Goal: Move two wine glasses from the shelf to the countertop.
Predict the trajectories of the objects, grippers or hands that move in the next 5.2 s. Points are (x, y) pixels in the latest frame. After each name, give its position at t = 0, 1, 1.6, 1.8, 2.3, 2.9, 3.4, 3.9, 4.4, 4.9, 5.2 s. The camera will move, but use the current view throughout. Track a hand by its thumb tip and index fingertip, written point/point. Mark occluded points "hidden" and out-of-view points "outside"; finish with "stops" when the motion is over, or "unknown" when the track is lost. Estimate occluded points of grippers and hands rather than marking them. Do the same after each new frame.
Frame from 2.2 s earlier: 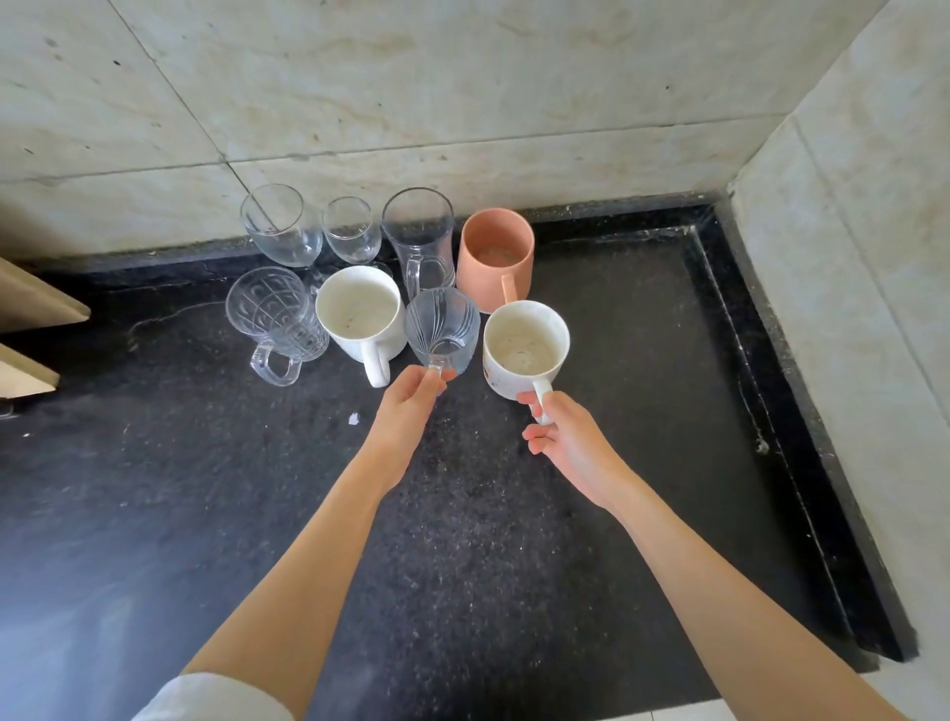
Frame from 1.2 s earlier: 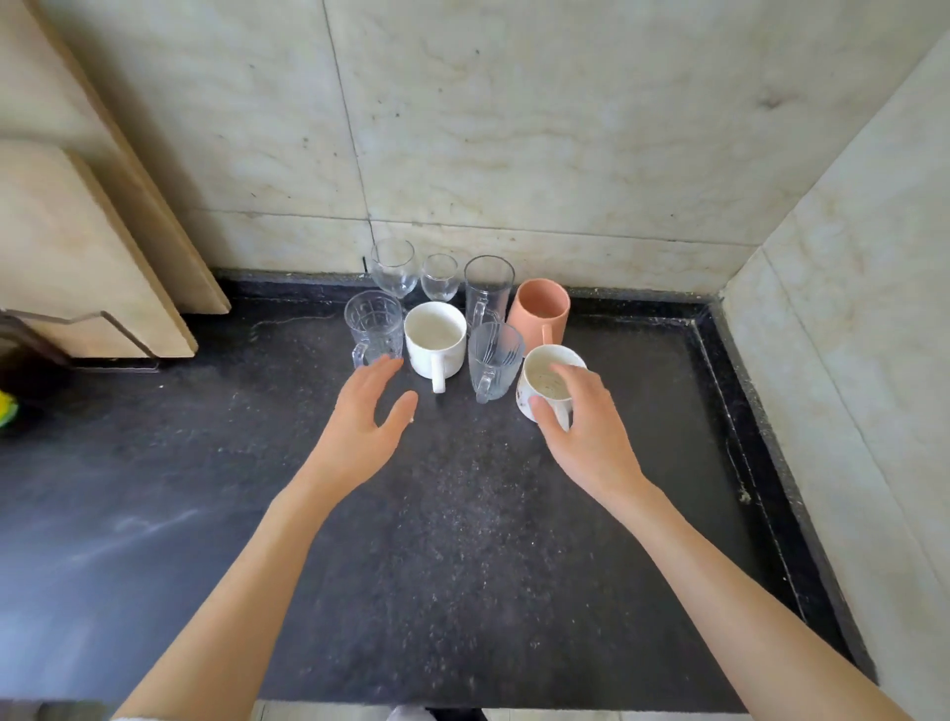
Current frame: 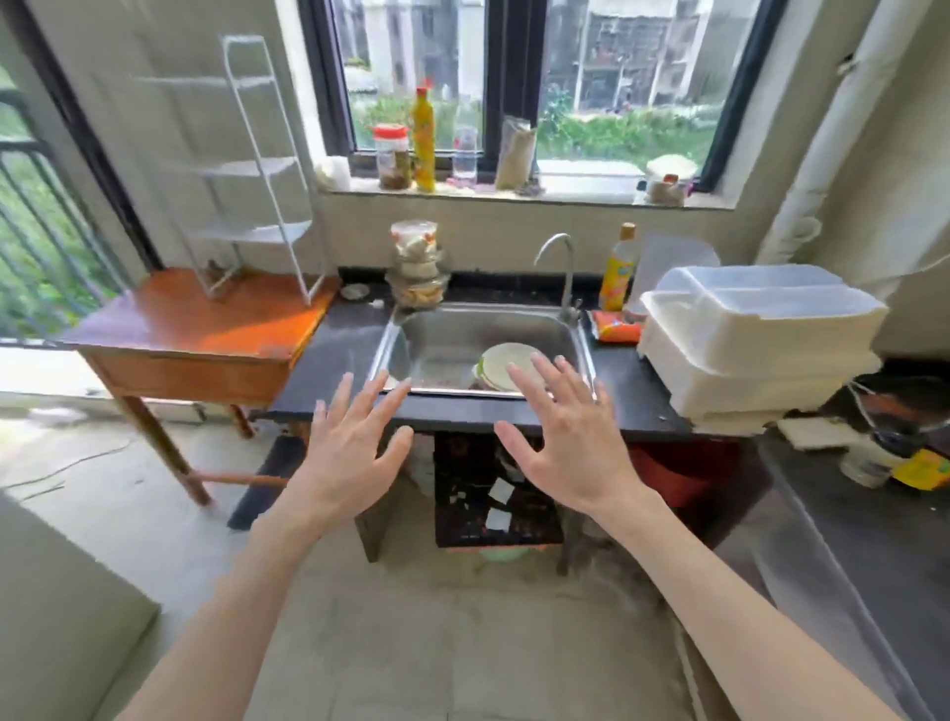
clear stemmed wine glass: hidden (173, 34) (173, 34) (173, 34) (173, 34) (177, 28) (150, 20) (92, 39) (120, 90) (257, 230) (478, 401)
clear stemmed wine glass: hidden (210, 32) (210, 32) (210, 32) (210, 32) (206, 28) (177, 20) (124, 25) (161, 94) (257, 294) (566, 659)
left hand: (403, 422)/(407, 372) (81, 226)/(82, 197) (102, 110)/(96, 80) (109, 55)/(103, 29) (162, 20)/(150, 9) (185, 16)/(164, 8) (161, 14)/(141, 2) (103, 30)/(114, 24) (150, 87)/(182, 76) (317, 238)/(342, 196) (545, 418)/(577, 359)
right hand: (497, 424)/(508, 364) (137, 219)/(152, 184) (131, 98)/(142, 65) (139, 46)/(149, 14) (192, 14)/(222, 8) (194, 24)/(228, 18) (173, 20)/(199, 7) (135, 26)/(169, 5) (201, 97)/(243, 80) (324, 292)/(403, 276) (616, 615)/(848, 707)

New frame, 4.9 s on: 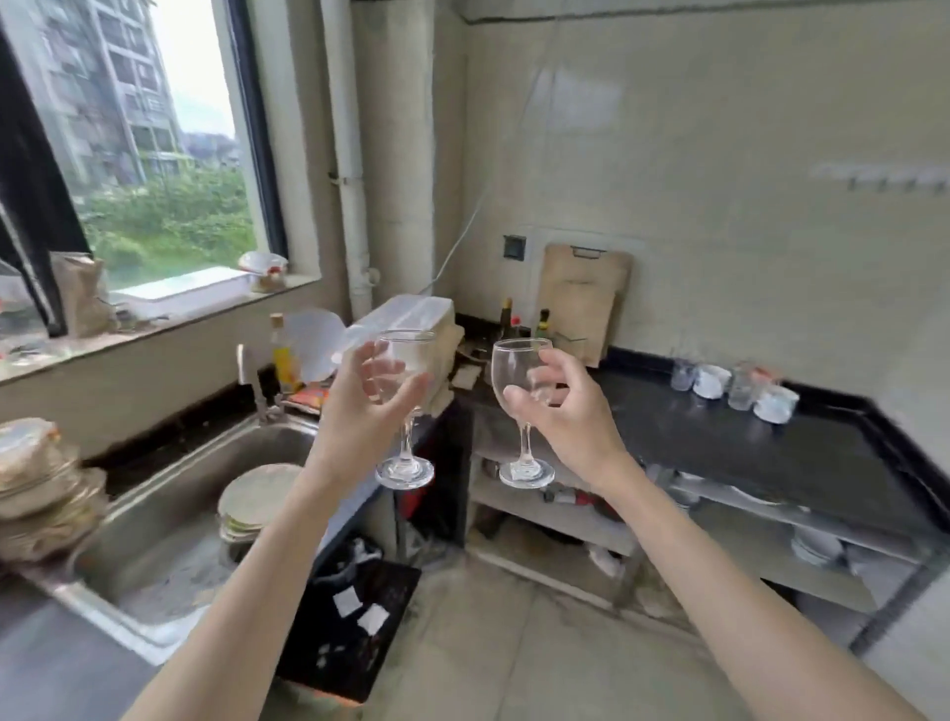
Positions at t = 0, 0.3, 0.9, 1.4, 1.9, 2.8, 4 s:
clear stemmed wine glass: (404, 391) (597, 370) (691, 313) (695, 329) (686, 364) (682, 374) (712, 330)
clear stemmed wine glass: (522, 395) (698, 383) (762, 322) (750, 333) (722, 373) (712, 384) (730, 334)
left hand: (426, 373)/(393, 341) (605, 361)/(583, 339) (699, 311)/(683, 297) (699, 331)/(686, 321) (690, 371)/(676, 361) (688, 384)/(677, 373) (584, 364)/(561, 354)
right hand: (506, 383)/(532, 345) (680, 376)/(704, 349) (751, 319)/(773, 306) (740, 335)/(755, 322) (714, 378)/(725, 370) (702, 387)/(717, 378) (608, 350)/(592, 330)

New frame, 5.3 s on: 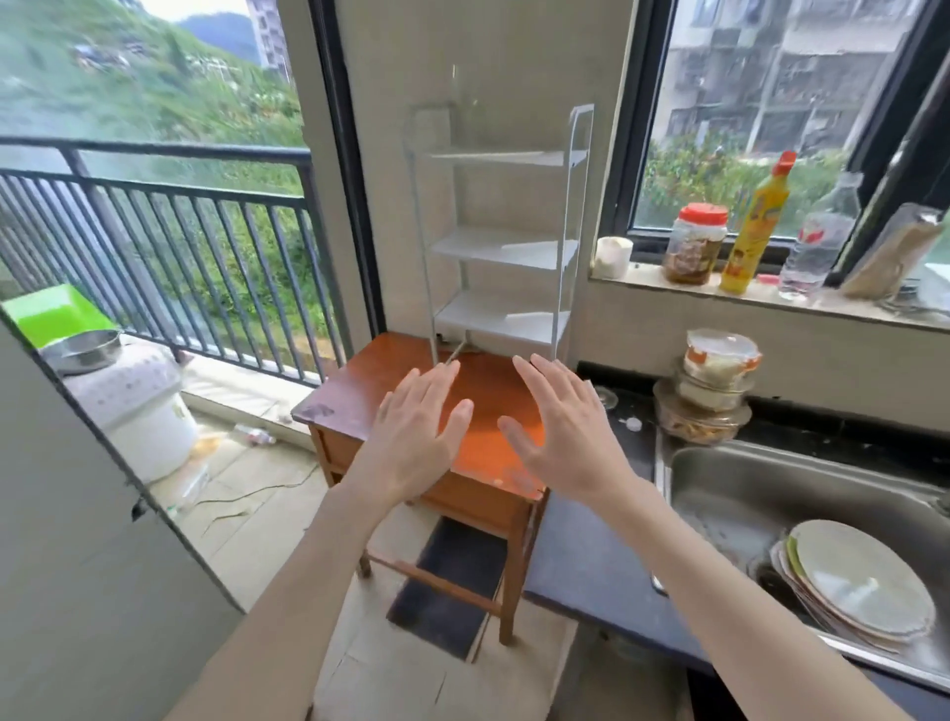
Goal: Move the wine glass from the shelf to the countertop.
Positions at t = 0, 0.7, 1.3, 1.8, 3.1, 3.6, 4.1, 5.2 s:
clear stemmed wine glass: (466, 100) (466, 100) (466, 100) (472, 97) outside hidden hidden hidden
left hand: (464, 399)/(456, 356) (398, 174)/(403, 145) (418, 116)/(423, 92) (419, 117)/(425, 97) outside unknown
right hand: (500, 417)/(515, 353) (436, 173)/(456, 134) (459, 87)/(491, 73) (451, 87)/(484, 84) outside unknown

